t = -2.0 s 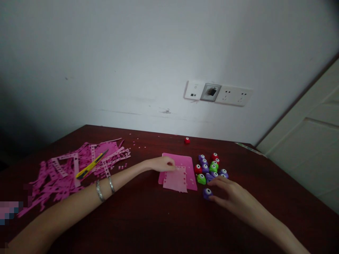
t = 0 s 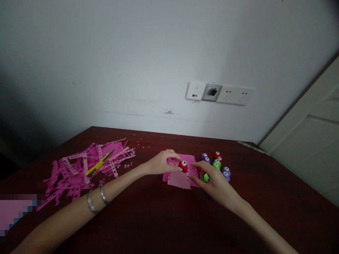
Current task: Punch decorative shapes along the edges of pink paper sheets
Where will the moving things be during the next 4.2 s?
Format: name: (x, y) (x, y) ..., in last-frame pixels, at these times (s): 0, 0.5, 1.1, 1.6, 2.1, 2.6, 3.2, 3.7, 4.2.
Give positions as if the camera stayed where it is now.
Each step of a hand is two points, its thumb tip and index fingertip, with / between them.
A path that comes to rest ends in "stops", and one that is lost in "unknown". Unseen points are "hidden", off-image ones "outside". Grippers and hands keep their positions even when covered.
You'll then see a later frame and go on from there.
red craft punch: (183, 167) (185, 170) (195, 179) (197, 178) (196, 176) (194, 177) (193, 178) (193, 178) (190, 179)
light pink punched paper sheet: (179, 178) (179, 178) (179, 175) (180, 176) (177, 172) stops
left hand: (182, 170)/(182, 164) (184, 174)/(185, 168) (174, 166)/(175, 162) (173, 170)/(171, 165) (170, 162)/(170, 162) (170, 160)/(170, 160) (170, 161)/(170, 160) stops
right hand: (193, 176)/(189, 167) (189, 175)/(187, 170) (199, 182)/(196, 180) (201, 181)/(197, 179) (200, 181)/(197, 177) (198, 181)/(195, 177) (198, 181)/(194, 178) (197, 181)/(194, 178) (195, 181)/(190, 178)

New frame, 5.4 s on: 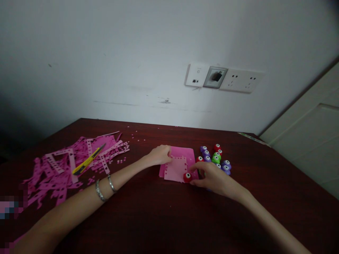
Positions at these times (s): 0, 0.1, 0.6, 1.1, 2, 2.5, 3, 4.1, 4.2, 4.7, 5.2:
left hand: (171, 159)/(168, 157) (173, 158)/(170, 158) (183, 162)/(177, 168) (194, 178)/(183, 181) (194, 182)/(183, 184) (190, 180)/(184, 185) (190, 181)/(184, 184) (182, 172)/(179, 170) (181, 178)/(176, 173) (177, 179)/(176, 171) (176, 179)/(177, 171)
right hand: (193, 180)/(190, 173) (193, 174)/(193, 173) (188, 174)/(199, 182) (190, 176)/(197, 183) (194, 180)/(195, 183) (192, 183)/(194, 184) (194, 179)/(195, 184) (192, 172)/(204, 180) (194, 171)/(202, 176) (190, 183)/(190, 178) (192, 182)/(194, 180)

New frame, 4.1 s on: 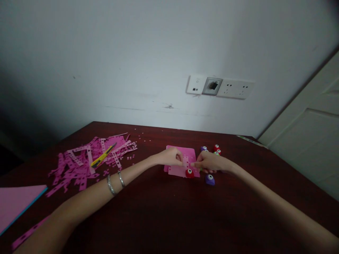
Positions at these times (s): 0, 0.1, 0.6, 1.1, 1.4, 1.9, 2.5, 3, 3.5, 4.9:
red craft punch: (190, 174) (190, 174) (190, 173) (191, 172) (191, 172) (192, 172) (196, 170) (219, 173) (222, 180) (223, 178)
left hand: (185, 167)/(181, 165) (183, 172)/(179, 168) (180, 174)/(179, 167) (179, 173)/(179, 167) (179, 173)/(179, 167) (179, 173)/(179, 167) (178, 173)/(179, 167) (179, 173)/(179, 167) (180, 157)/(180, 155) (183, 155)/(183, 155)
right hand: (193, 167)/(204, 172) (195, 166)/(202, 170) (192, 177)/(191, 173) (193, 176)/(195, 174) (193, 176)/(197, 174) (194, 176)/(199, 176) (198, 172)/(198, 172) (220, 176)/(223, 177) (224, 182)/(225, 179) (192, 163)/(189, 165)

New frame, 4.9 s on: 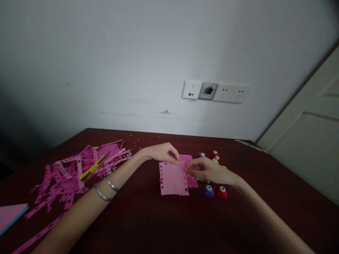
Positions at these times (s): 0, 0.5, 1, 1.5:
light pink punched paper sheet: (174, 178) (186, 171) (189, 179) (188, 177)
right hand: (189, 174)/(186, 176) (187, 161)/(186, 164) (184, 166)/(182, 169) (184, 168)/(182, 169)

